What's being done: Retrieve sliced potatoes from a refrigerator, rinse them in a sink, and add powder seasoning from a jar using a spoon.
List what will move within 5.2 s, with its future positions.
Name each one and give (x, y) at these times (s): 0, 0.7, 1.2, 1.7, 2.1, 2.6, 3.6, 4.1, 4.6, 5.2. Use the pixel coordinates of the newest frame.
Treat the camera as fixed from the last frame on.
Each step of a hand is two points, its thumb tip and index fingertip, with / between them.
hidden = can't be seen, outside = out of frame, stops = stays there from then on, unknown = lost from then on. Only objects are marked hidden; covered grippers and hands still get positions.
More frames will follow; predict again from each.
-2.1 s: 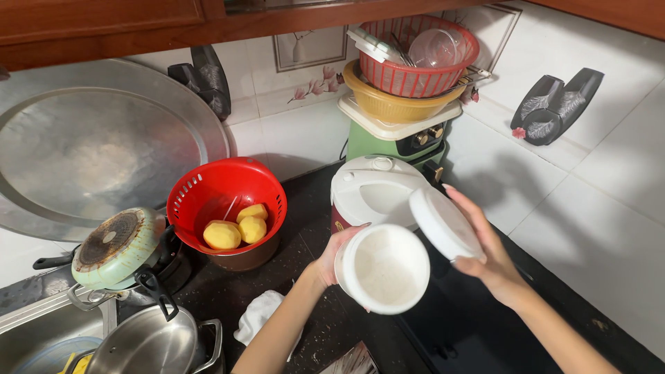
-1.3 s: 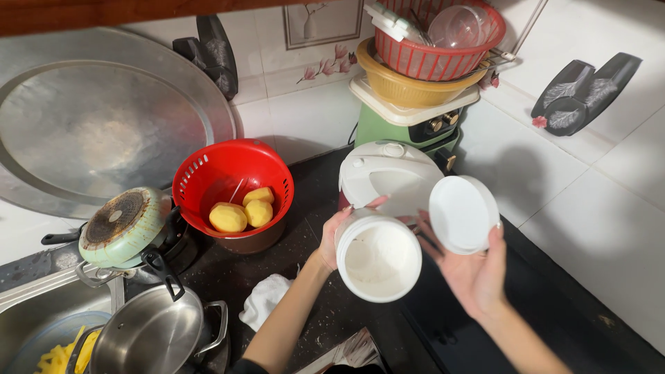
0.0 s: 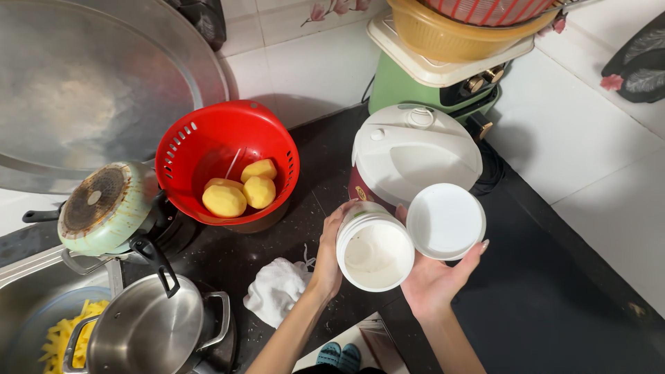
white jar with green label: (373, 247) (345, 256) (336, 253) (341, 239) (335, 238) (348, 252) stops
plain white jar lid: (446, 220) (365, 239) (337, 241) (341, 226) (332, 225) (350, 242) stops
left hand: (337, 215)/(354, 205) (326, 229)/(336, 232) (324, 232)/(322, 230) (347, 226)/(334, 210) (358, 225)/(351, 214) (359, 206)/(349, 188) outside outside outside outside
right hand: (483, 244)/(433, 203) (366, 246)/(369, 235) (325, 265)/(345, 224) (332, 258)/(354, 215) (365, 234)/(354, 225) (377, 214)/(376, 206) outside outside outside outside

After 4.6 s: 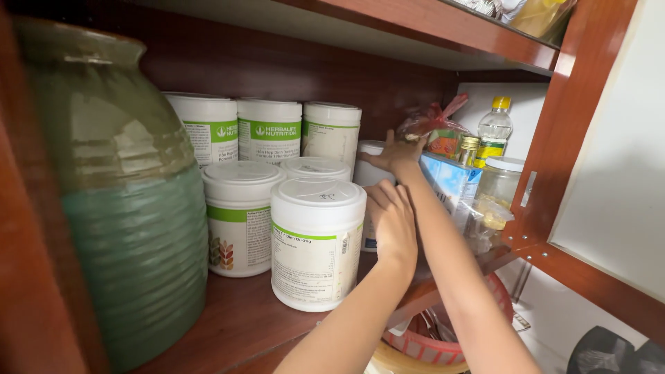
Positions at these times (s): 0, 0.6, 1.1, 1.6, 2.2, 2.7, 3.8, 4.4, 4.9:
plain white seasoning jar: (374, 166) (421, 119) outside hidden hidden hidden hidden hidden hidden
white lid with handwriting: (376, 146) (452, 100) outside outside hidden outside outside stops
left hand: (392, 211)/(383, 192) (405, 189)/(388, 174) outside/(523, 272) outside outside unknown
right hand: (359, 155)/(391, 127) (426, 114)/(469, 91) outside outside unknown

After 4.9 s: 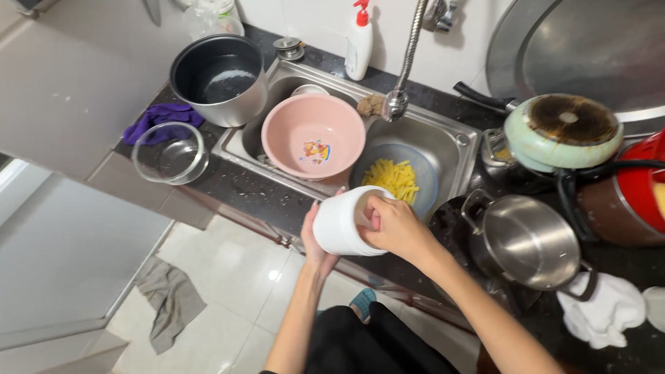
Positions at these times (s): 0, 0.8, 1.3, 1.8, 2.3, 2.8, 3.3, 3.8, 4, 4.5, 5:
plain white seasoning jar: (351, 221) (376, 170) (378, 139) (378, 139) (375, 139) (364, 138) (335, 129) (337, 128) (337, 128) (336, 130) (330, 128)
small white plastic spoon: hidden (384, 152) (399, 124) (393, 123) (387, 124) (411, 123) (418, 136) (416, 133) (425, 133) (419, 131) (433, 143)
left hand: (317, 205)/(345, 191) (348, 140)/(378, 137) (349, 116)/(374, 117) (348, 117)/(372, 118) (349, 116)/(371, 118) (334, 119)/(358, 120) (307, 115)/(330, 112) (308, 114)/(333, 111) (309, 115)/(332, 111) (309, 117)/(330, 112) (306, 120)/(326, 112)
right hand: (364, 228)/(371, 216) (388, 163)/(385, 154) (407, 125)/(412, 124) (408, 122)/(410, 119) (397, 125)/(398, 120) (427, 125)/(424, 128) (424, 138)/(426, 135) (422, 136)/(424, 133) (427, 136)/(430, 133) (422, 132)/(423, 131) (434, 143)/(439, 144)

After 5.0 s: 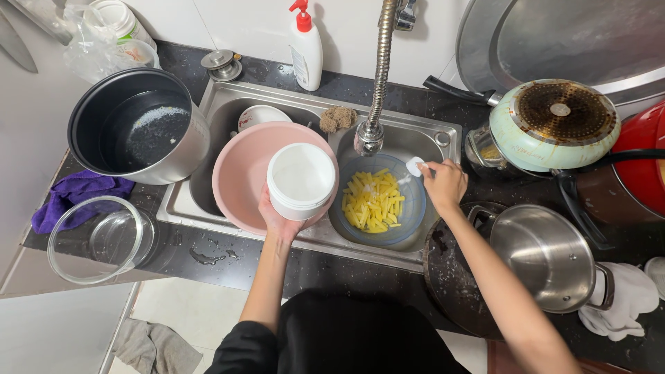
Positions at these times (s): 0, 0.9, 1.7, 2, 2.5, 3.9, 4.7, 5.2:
plain white seasoning jar: (300, 181) (300, 188) (318, 201) (335, 205) (337, 196) (322, 198) (335, 193) (323, 185)
small white plastic spoon: (418, 166) (379, 184) (400, 177) (384, 181) (356, 186) (402, 180) (368, 188) (420, 185)
left hand: (269, 179)/(290, 162) (269, 185)/(290, 168) (281, 188)/(305, 179) (303, 187)/(323, 182) (300, 184)/(322, 177) (285, 189)/(305, 180) (298, 180)/(320, 170) (285, 177)/(305, 169)
right hand: (419, 167)/(424, 166) (386, 195)/(383, 190) (416, 177)/(411, 183) (343, 209)/(338, 204) (368, 183)/(368, 195) (410, 181)/(406, 179) (376, 190)/(372, 192) (425, 186)/(428, 186)

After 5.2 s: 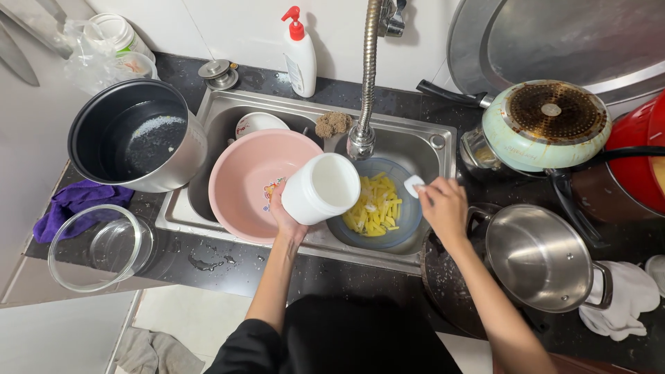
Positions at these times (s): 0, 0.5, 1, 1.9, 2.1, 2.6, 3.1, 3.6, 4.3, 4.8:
plain white seasoning jar: (320, 189) (319, 190) (319, 187) (300, 191) (298, 190) (308, 197) (342, 217) (418, 243) outside outside
white lid with handwriting: (657, 274) (657, 274) (657, 274) (657, 274) (657, 274) (657, 274) (657, 274) (657, 274) outside outside
small white plastic spoon: (416, 186) (411, 193) (399, 201) (362, 166) (366, 162) (382, 178) (353, 207) hidden hidden hidden
left hand: (282, 182)/(302, 174) (279, 183)/(299, 173) (279, 184)/(300, 173) (259, 187)/(285, 173) (257, 187)/(280, 173) (268, 191)/(291, 179) (306, 197)/(331, 193) (386, 215)/(417, 216) (656, 307)/outside (651, 291)/outside
right hand: (421, 187)/(424, 187) (410, 202)/(412, 200) (402, 208)/(403, 208) (377, 178)/(366, 170) (378, 175)/(372, 166) (395, 174)/(394, 178) (367, 221)/(367, 203) (528, 279)/(519, 298) (639, 339)/outside outside

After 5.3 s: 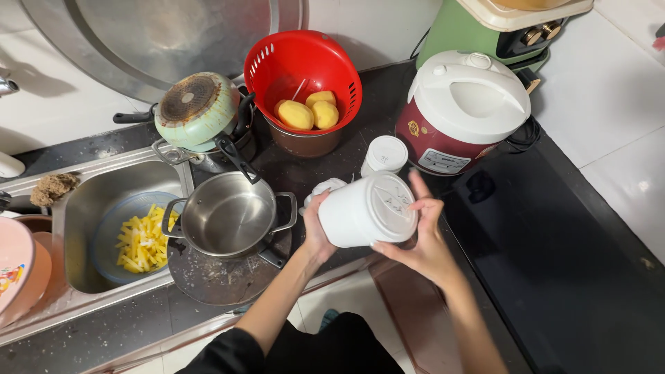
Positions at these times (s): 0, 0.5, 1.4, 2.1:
plain white seasoning jar: (362, 211) (351, 247) (351, 252) (387, 206)
white lid with handwriting: (393, 206) (365, 262) (372, 282) (420, 211)
left hand: (325, 193)/(353, 193) (353, 205)/(371, 224) (358, 206)/(372, 225) (367, 190)/(352, 168)
right hand: (375, 245)/(413, 202) (356, 295)/(344, 243) (354, 292)/(347, 263) (410, 183)/(412, 171)

